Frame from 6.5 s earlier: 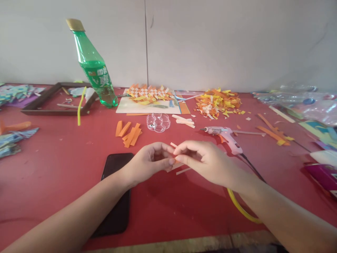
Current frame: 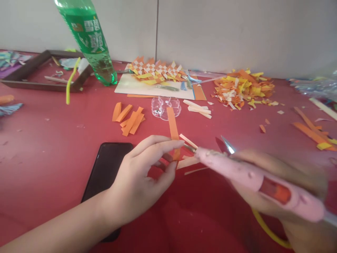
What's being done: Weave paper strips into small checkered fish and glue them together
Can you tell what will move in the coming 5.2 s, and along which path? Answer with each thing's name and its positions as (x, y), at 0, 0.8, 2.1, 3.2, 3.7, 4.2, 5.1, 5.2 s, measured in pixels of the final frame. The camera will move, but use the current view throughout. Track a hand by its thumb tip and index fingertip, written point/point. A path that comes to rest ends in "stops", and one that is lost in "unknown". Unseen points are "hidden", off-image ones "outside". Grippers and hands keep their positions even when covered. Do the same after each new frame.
orange paper strip: (174, 132) (171, 145) (179, 152) (183, 147) (183, 150) (184, 157) (181, 158) (181, 159)
pink hot glue gun: (253, 179) (236, 128) (245, 133) stops
folded cream paper strip: (189, 142) (189, 142) (190, 164) (185, 167) (186, 168) (189, 164) (201, 169) (202, 170)
left hand: (169, 161)/(184, 146) (170, 159)/(177, 140) (178, 167)/(184, 149) (181, 175)/(192, 157) (182, 177)/(192, 159) (185, 169)/(177, 142) (179, 158)/(173, 142) (179, 158)/(174, 142)
right hand: (231, 170)/(232, 162) (247, 129)/(239, 127) (191, 166)/(199, 153) (188, 168)/(192, 142) (190, 169)/(194, 145) (190, 167)/(196, 140) (190, 170)/(196, 148) (189, 171)/(195, 149)

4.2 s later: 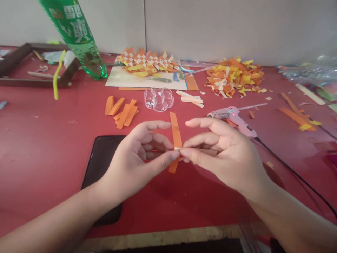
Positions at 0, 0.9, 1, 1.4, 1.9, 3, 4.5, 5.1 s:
orange paper strip: (176, 142) (173, 144) (174, 145) (173, 146) (175, 146) (173, 146) (177, 155) (186, 152)
folded cream paper strip: (182, 149) (192, 152) (193, 153) (193, 155) (196, 153) (194, 153) (183, 152) (178, 151)
left hand: (178, 153)/(169, 129) (171, 144)/(165, 130) (172, 144)/(166, 130) (172, 145)/(165, 129) (180, 151)/(165, 128) (181, 155)/(170, 129) (167, 151)/(177, 135) (180, 159)/(172, 162)
right hand: (182, 151)/(187, 127) (182, 154)/(187, 134) (181, 155)/(186, 135) (182, 156)/(187, 137) (182, 152)/(188, 134) (183, 152)/(187, 136) (186, 148)/(189, 135) (183, 158)/(183, 162)

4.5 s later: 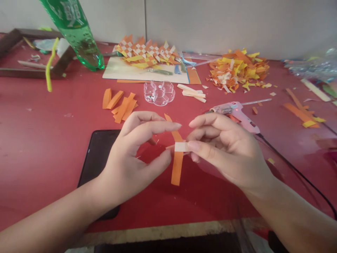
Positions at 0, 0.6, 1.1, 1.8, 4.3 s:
orange paper strip: (179, 150) (187, 147) (196, 142) (198, 142) (175, 120)
pink hot glue gun: (236, 112) (236, 112) (236, 112) (236, 112) (235, 159)
folded cream paper strip: (184, 147) (179, 146) (196, 173) (194, 175) (176, 147)
left hand: (168, 147)/(179, 129) (181, 155)/(173, 158) (181, 157)/(176, 165) (183, 156)/(180, 163) (157, 140)/(161, 146)
right hand: (188, 143)/(192, 129) (185, 153)/(184, 158) (189, 152)/(187, 160) (184, 151)/(182, 156) (214, 154)/(209, 145)

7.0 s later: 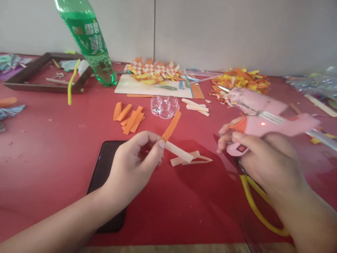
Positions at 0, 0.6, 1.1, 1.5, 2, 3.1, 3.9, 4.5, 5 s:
orange paper strip: (171, 127) (170, 123) (172, 125) (172, 124) (171, 123) (183, 134) (187, 141) (186, 140) (192, 154)
pink hot glue gun: (261, 118) (261, 106) (252, 115) (246, 122) stops
folded cream paper strip: (179, 152) (178, 149) (181, 151) (180, 151) (182, 151) (189, 164) (190, 169) (189, 167) (187, 183)
folded cream paper strip: (200, 160) (200, 160) (200, 160) (197, 149) (194, 135) (218, 131) (209, 128) (209, 146) (210, 158)
folded cream paper strip: (182, 160) (182, 160) (182, 160) (182, 161) (188, 144) (193, 143) stops
left hand: (162, 142)/(161, 153) (162, 139)/(161, 149) (164, 140)/(162, 150) (163, 139)/(163, 149) (162, 140)/(162, 152) (171, 149)/(168, 159) (174, 155)/(173, 164) (173, 154)/(171, 162) (174, 164)/(173, 173)
right hand: (228, 137)/(227, 136) (247, 133)/(254, 128) unknown

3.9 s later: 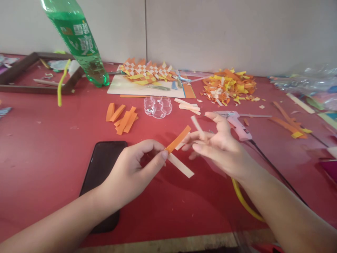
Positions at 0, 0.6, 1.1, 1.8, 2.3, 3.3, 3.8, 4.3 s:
orange paper strip: (179, 139) (177, 138) (183, 152) (182, 157) (184, 155) (185, 152) (184, 150) (187, 150)
folded cream paper strip: (181, 166) (180, 164) (178, 179) (179, 182) (183, 178) (182, 176) stops
folded cream paper strip: (198, 126) (198, 143) (199, 155) (198, 162) (193, 161) (200, 161) (196, 160) (192, 166)
left hand: (166, 153)/(165, 162) (165, 152)/(164, 160) (166, 162)/(165, 171) (167, 164)/(167, 173) (170, 162)/(171, 171) stops
right hand: (194, 142)/(203, 119) (195, 136)/(194, 134) (193, 146)/(188, 122) (191, 152)/(186, 124) (196, 152)/(178, 138) (190, 152)/(193, 154) (188, 154)/(191, 157) (184, 159)/(187, 162)

